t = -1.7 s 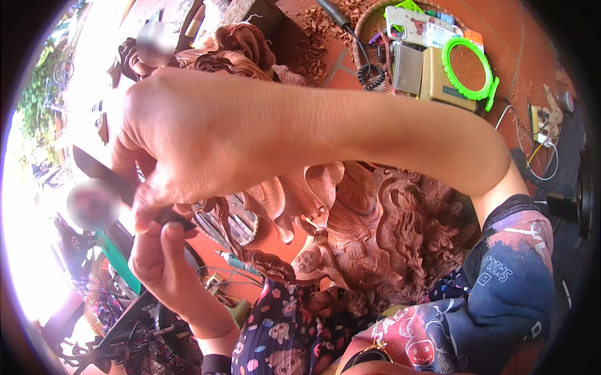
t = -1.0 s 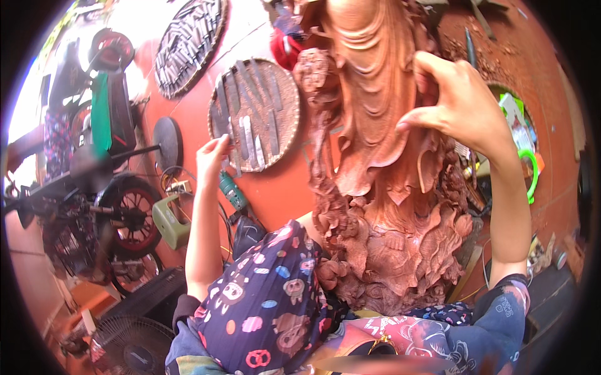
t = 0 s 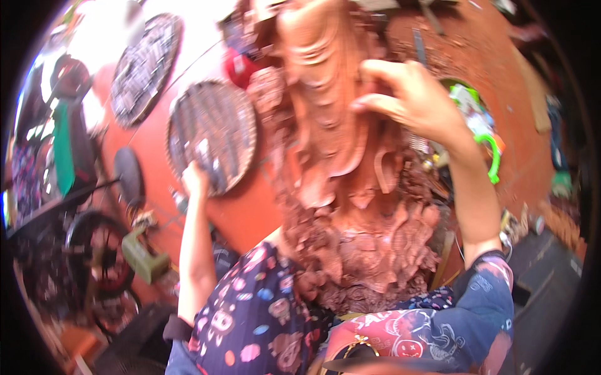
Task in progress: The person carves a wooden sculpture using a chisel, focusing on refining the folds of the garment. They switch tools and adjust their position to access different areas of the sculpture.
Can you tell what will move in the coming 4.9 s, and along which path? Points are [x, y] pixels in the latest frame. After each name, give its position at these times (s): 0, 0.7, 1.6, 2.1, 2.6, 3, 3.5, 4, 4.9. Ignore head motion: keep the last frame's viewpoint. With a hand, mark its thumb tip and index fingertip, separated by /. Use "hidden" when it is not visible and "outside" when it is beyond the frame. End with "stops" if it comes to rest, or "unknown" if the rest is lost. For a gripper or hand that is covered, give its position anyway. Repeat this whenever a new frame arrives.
round-ended steel scraper blade: [198, 160] [232, 140] [414, 122] [407, 122] [405, 107] [405, 111] [438, 95] [419, 95] [414, 76]
left hand: [198, 172]/[196, 168] [223, 153]/[219, 146] [420, 237]/[460, 208] [425, 228]/[453, 187] [429, 218]/[456, 179] [428, 218]/[454, 176] [421, 247]/[466, 218] [426, 218]/[458, 180] [428, 212]/[454, 175]
right hand: [351, 106]/[372, 90] [358, 85]/[333, 77] [372, 141]/[375, 132] [378, 139]/[368, 128] [387, 125]/[378, 121] [385, 112]/[370, 117] [387, 107]/[391, 99] [378, 118]/[379, 107] [377, 100]/[376, 94]

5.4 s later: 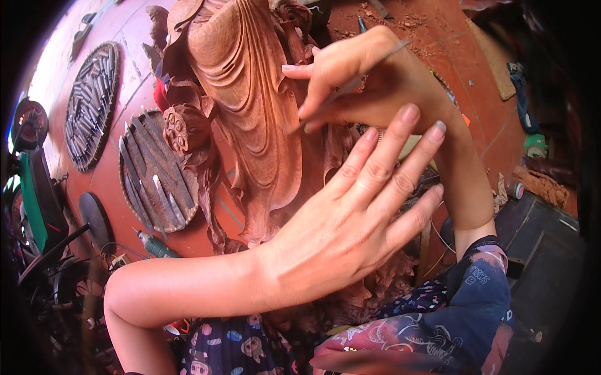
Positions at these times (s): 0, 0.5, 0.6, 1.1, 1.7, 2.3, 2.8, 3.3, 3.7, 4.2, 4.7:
round-ended steel scraper blade: [351, 84] [348, 55] [343, 54] [365, 29] [358, 33] [346, 41] [344, 37] [345, 37] [351, 24] stops
left hand: [397, 221]/[422, 179] [401, 207]/[435, 166] [394, 201]/[440, 165] [318, 211]/[313, 181] [372, 238]/[402, 130] [373, 204]/[404, 88] [367, 184]/[401, 76] [367, 186]/[403, 81] [368, 175]/[395, 70] [365, 176]/[393, 73] [365, 179]/[396, 74]
right hand: [316, 109]/[311, 100] [308, 100]/[309, 87] [308, 98]/[309, 85] [337, 32]/[317, 20] [300, 56]/[296, 44] [295, 65]/[295, 59] [290, 59]/[294, 56] [295, 66]/[294, 54] [302, 54]/[302, 51] [300, 57]/[300, 54] [300, 51]/[300, 53]

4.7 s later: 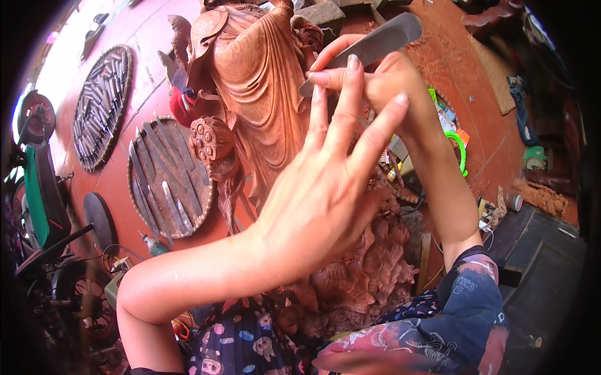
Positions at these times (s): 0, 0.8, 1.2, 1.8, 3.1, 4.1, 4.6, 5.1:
round-ended steel scraper blade: [361, 53] [372, 53] [372, 64] [359, 57] [355, 50] [377, 43] [367, 74] [369, 70]
left hand: [371, 192]/[401, 101] [375, 206]/[415, 117] [368, 214]/[401, 126] [367, 190]/[399, 98] [365, 184]/[395, 93] [327, 190]/[311, 115] [215, 149]/[223, 148] [276, 213]/[273, 210]
right hand: [318, 77]/[317, 77] [329, 67]/[325, 56] [325, 77]/[322, 62] [315, 84]/[308, 74] [317, 80]/[311, 68] [336, 48]/[332, 40] [355, 74]/[346, 60] [356, 69]/[343, 58]

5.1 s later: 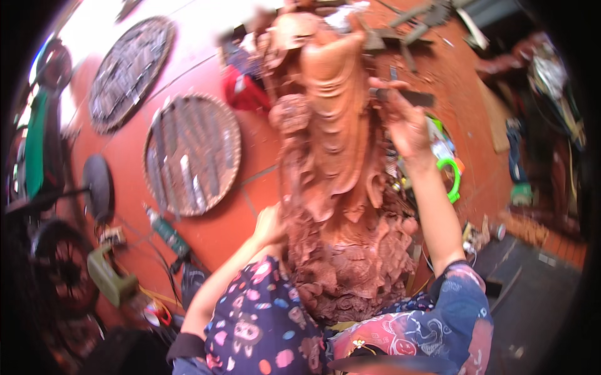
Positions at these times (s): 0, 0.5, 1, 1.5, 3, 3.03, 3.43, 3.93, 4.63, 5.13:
round-ended steel scraper blade: [404, 97] [424, 86] [412, 86] [406, 90] [404, 96] [409, 98] [424, 107] [400, 104] [406, 94] [429, 99]
left hand: [287, 207]/[283, 205] [273, 226]/[272, 220] [340, 135]/[325, 140] [417, 106]/[415, 99] [409, 104]/[412, 118] [411, 106]/[414, 120] [376, 153]/[387, 86] [368, 149]/[370, 82] [371, 150]/[374, 80] [378, 189]/[393, 110]
right hand: [395, 94]/[387, 83] [397, 84]/[399, 72] [381, 71]/[384, 62] [381, 79]/[383, 72] [379, 86]/[381, 82] [379, 90]/[379, 85] [393, 96]/[403, 90] [380, 88]/[395, 93] [380, 78]/[398, 80] [410, 85]/[418, 87]

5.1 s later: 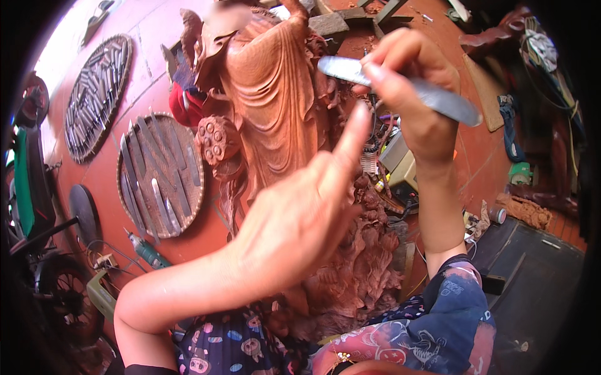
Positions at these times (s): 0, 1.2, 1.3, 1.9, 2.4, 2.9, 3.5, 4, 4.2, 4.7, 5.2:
round-ended steel scraper blade: [399, 86] [365, 104] [366, 97] [381, 102] [360, 87] [364, 107] [401, 100] [360, 101] [365, 119] [365, 114] [372, 91]
left hand: [343, 209]/[348, 108] [380, 119]/[387, 116] [379, 120]/[385, 117] [394, 127]/[392, 132] [352, 86]/[374, 92] [352, 106]/[380, 115] [311, 173]/[332, 115] [275, 132]/[306, 79] [286, 149]/[318, 99] [288, 146]/[316, 93] [289, 115]/[319, 74]
right hand: [369, 71]/[380, 72] [332, 88]/[331, 76] [331, 96]/[330, 85] [335, 95]/[333, 86] [331, 80]/[329, 60] [336, 102]/[329, 83] [364, 97]/[368, 87] [332, 84]/[357, 87] [337, 103]/[362, 105] [334, 97]/[360, 100] [331, 73]/[355, 80]

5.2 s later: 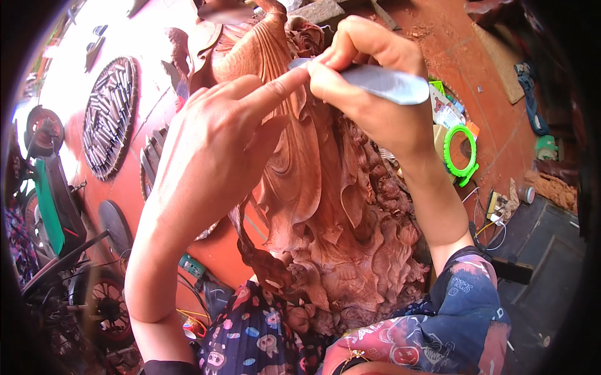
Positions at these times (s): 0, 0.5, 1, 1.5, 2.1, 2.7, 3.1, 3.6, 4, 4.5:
round-ended steel scraper blade: [362, 80] [377, 52] [371, 63] [375, 101] [364, 113] [392, 117] [369, 99] [371, 114] [366, 104] [370, 108]
left hand: [278, 119]/[301, 71] [267, 100]/[286, 73] [275, 110]/[279, 89] [275, 131]/[296, 101] [285, 156]/[311, 99] [305, 194]/[329, 119] [361, 144]/[370, 119] [357, 127]/[373, 121] [354, 104]/[368, 114] [351, 119]/[364, 123]
right hand: [314, 68]/[342, 70] [312, 60]/[343, 74] [316, 72]/[338, 80] [321, 94]/[348, 102] [326, 99]/[353, 99] [346, 93]/[372, 105] [332, 97]/[328, 80] [327, 105]/[327, 96] [320, 96]/[325, 91] [325, 105]/[330, 96]

